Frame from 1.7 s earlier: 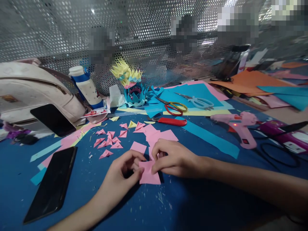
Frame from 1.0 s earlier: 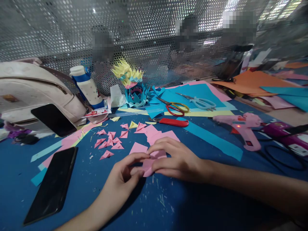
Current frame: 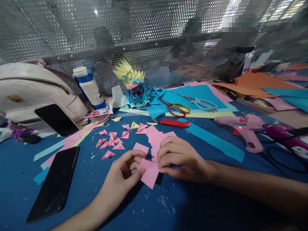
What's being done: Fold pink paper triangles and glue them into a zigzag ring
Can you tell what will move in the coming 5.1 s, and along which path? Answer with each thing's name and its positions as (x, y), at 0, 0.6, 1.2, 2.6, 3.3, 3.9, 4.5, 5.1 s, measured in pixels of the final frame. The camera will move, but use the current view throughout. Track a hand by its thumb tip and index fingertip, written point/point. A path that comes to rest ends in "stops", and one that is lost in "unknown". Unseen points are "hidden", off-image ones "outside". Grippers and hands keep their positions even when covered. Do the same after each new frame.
pink paper square: (149, 173) (152, 181) (153, 178) (152, 176) (152, 177) stops
left hand: (146, 167)/(147, 156) (144, 174)/(155, 159) (148, 193)/(158, 192) (145, 199)/(158, 185) (147, 201)/(160, 187) (146, 200)/(160, 194) (143, 196)/(156, 194) (144, 197)/(156, 189)
right hand: (158, 170)/(161, 170) (159, 188)/(157, 186) (160, 181)/(160, 184) (153, 177)/(157, 175) stops

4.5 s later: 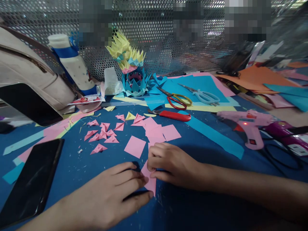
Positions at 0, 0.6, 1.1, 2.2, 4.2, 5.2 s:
pink paper square: (150, 179) (149, 178) (150, 175) (151, 175) (143, 168) (178, 118)
pink hot glue gun: (248, 123) (248, 123) (248, 123) (248, 123) (248, 123) (263, 121)
left hand: (140, 200)/(154, 195) (140, 199)/(154, 189) (141, 201)/(156, 189) (144, 189)/(152, 182) (134, 176)/(143, 168) (110, 117)/(117, 108)
right hand: (148, 174)/(153, 171) (149, 173)/(153, 171) (149, 174)/(152, 164) (163, 175)/(160, 169) (226, 169)/(211, 165) (258, 132)/(255, 134)

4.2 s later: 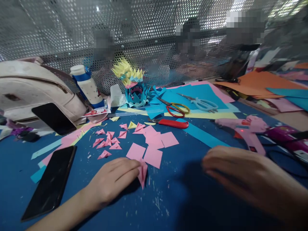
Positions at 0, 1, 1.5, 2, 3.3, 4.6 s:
pink paper square: (142, 173) (174, 126) stops
pink hot glue gun: (245, 129) (258, 127) (239, 130) (207, 138) (177, 151) (181, 157)
folded pink paper triangle: (104, 155) (104, 155) (105, 155) (129, 157) (132, 160) (132, 160)
left hand: (132, 176)/(141, 170) (113, 126)/(119, 119) (103, 156)/(102, 158) (123, 158)/(123, 163) (126, 161)/(125, 169) (125, 159)/(123, 168)
right hand: (213, 171)/(203, 169) (249, 138)/(250, 140) (220, 138)/(217, 143) (199, 147)/(190, 148) (178, 156)/(184, 166) (181, 159)/(194, 167)

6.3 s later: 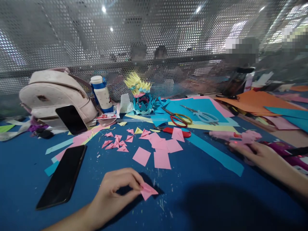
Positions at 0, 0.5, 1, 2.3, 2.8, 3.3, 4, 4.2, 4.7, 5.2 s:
folded pink paper triangle: (148, 191) (148, 201) (145, 209) (141, 188) (138, 170) stops
folded pink paper triangle: (123, 149) (123, 149) (118, 150) (127, 150) (145, 165) (145, 167) (145, 170) (144, 171) (144, 172) (143, 174)
left hand: (142, 187)/(140, 197) (143, 196)/(141, 206) (140, 201)/(138, 214) (137, 185)/(135, 194) (134, 170)/(133, 174) (137, 171)/(133, 176) (138, 171)/(134, 174) (139, 170)/(134, 175) (139, 171)/(134, 175) (140, 170)/(138, 175)
right hand: (230, 142)/(235, 151) (226, 208)/(227, 209) (120, 151)/(123, 148) (130, 150)/(129, 150) (144, 170)/(150, 162) (144, 170)/(152, 165) (143, 171)/(152, 167) (143, 172)/(152, 168) (143, 173)/(151, 169) (140, 175)/(150, 171)

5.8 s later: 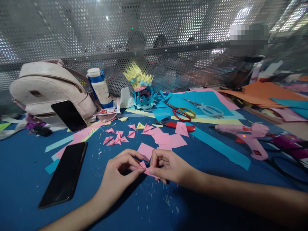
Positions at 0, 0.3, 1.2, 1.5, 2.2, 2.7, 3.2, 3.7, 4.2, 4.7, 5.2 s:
folded pink paper triangle: (142, 165) (142, 166) (143, 169) (142, 169) (142, 169) (142, 169) (147, 176) (148, 182) (148, 178) (149, 177) (146, 179)
folded pink paper triangle: (149, 172) (149, 171) (149, 173) (148, 174) (146, 173) (147, 173) (152, 172) (153, 177) (153, 178) (155, 179) (153, 177)
left hand: (144, 167)/(141, 173) (143, 161)/(143, 155) (147, 169)/(143, 176) (145, 167)/(141, 178) (144, 166)/(137, 178) (145, 166)/(138, 179) (145, 175)/(144, 185) (146, 182)/(146, 185) (146, 181)/(145, 185) (145, 181)/(149, 184) (149, 187)/(147, 186)
right hand: (145, 173)/(154, 168) (146, 172)/(155, 168) (146, 175)/(154, 171) (145, 176)/(154, 171) (145, 181)/(153, 171) (145, 176)/(150, 170) (149, 176)/(148, 177) (151, 176)/(149, 179) (155, 185)/(155, 179) (153, 171)/(150, 173) (156, 181)/(153, 182)

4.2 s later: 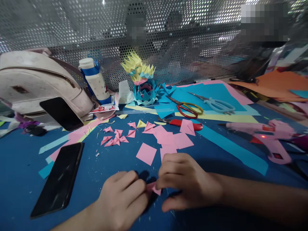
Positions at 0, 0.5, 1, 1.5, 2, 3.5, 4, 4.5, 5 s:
folded pink paper triangle: (150, 187) (152, 186) (148, 188) (148, 188) (148, 188) (151, 192) (149, 192) (153, 194) (151, 177)
folded pink paper triangle: (157, 189) (159, 189) (156, 186) (155, 184) (156, 188) (158, 195) (157, 185) (161, 189) (160, 175)
left hand: (148, 192)/(147, 195) (147, 193)/(152, 193) (152, 199)/(149, 194) (153, 200)/(151, 194) (154, 202)/(153, 193) (148, 194)/(151, 192) (148, 189)/(150, 186) (147, 192)/(149, 203) (150, 167)/(152, 168)
right hand: (158, 199)/(159, 190) (156, 180)/(152, 180) (159, 191)/(156, 191) (160, 191)/(153, 192) (162, 193)/(157, 190) (161, 197)/(161, 190) (166, 192)/(165, 190) (158, 188)/(159, 187) (155, 177)/(160, 175)

